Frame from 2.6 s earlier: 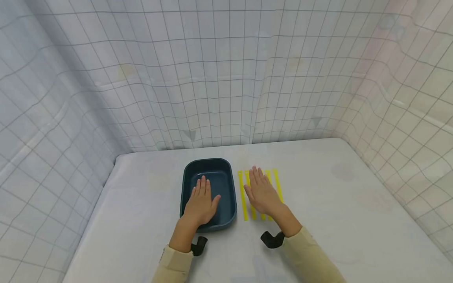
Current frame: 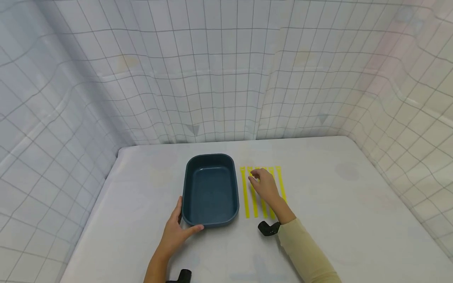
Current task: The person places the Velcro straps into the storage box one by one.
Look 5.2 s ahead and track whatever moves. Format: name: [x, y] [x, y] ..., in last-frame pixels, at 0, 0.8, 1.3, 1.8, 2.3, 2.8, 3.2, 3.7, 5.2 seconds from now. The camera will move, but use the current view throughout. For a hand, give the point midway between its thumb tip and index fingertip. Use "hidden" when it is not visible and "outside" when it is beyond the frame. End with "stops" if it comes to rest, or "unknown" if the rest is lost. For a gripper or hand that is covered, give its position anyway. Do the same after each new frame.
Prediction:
right hand: [242, 176] [238, 167] [235, 168] [236, 170] [236, 169] [237, 168] [237, 166] [241, 165] [244, 166]

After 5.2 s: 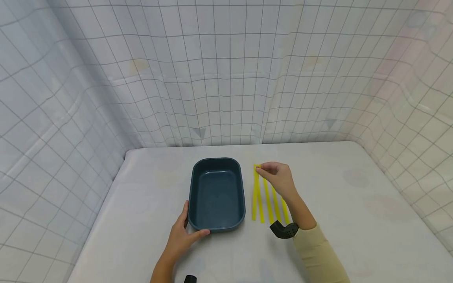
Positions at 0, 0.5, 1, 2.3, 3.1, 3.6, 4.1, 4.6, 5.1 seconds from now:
yellow Velcro strap: [256, 193] [255, 187] [246, 178] [204, 195] [202, 197] stops
right hand: [250, 170] [250, 164] [243, 157] [201, 173] [197, 171] [196, 172] [194, 173] [194, 174] [194, 177]

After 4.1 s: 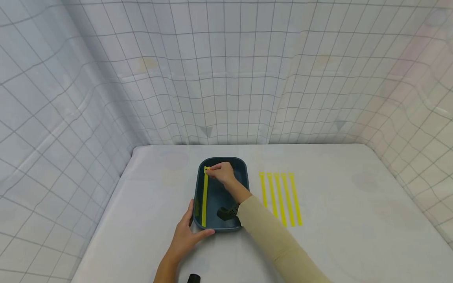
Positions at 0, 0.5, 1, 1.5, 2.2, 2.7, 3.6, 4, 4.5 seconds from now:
right hand: [200, 171] [200, 173] [200, 176] [200, 178] [201, 178] [202, 178] [211, 160] [220, 159] [236, 156]

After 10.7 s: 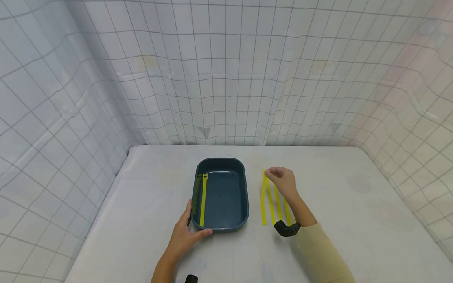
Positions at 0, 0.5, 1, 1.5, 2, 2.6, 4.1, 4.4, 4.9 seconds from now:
yellow Velcro strap: [263, 198] [263, 198] [264, 199] [266, 199] [269, 198] [269, 188] [211, 199] stops
right hand: [258, 172] [258, 172] [262, 176] [266, 178] [269, 174] [270, 164] [209, 174] stops

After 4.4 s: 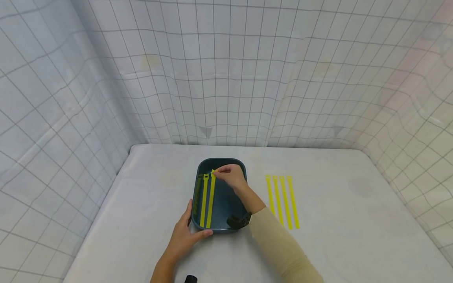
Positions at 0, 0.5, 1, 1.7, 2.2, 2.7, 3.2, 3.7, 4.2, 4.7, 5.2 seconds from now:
right hand: [208, 173] [206, 173] [205, 174] [205, 176] [205, 176] [206, 176] [206, 176] [207, 176] [206, 174] [210, 169] [213, 165]

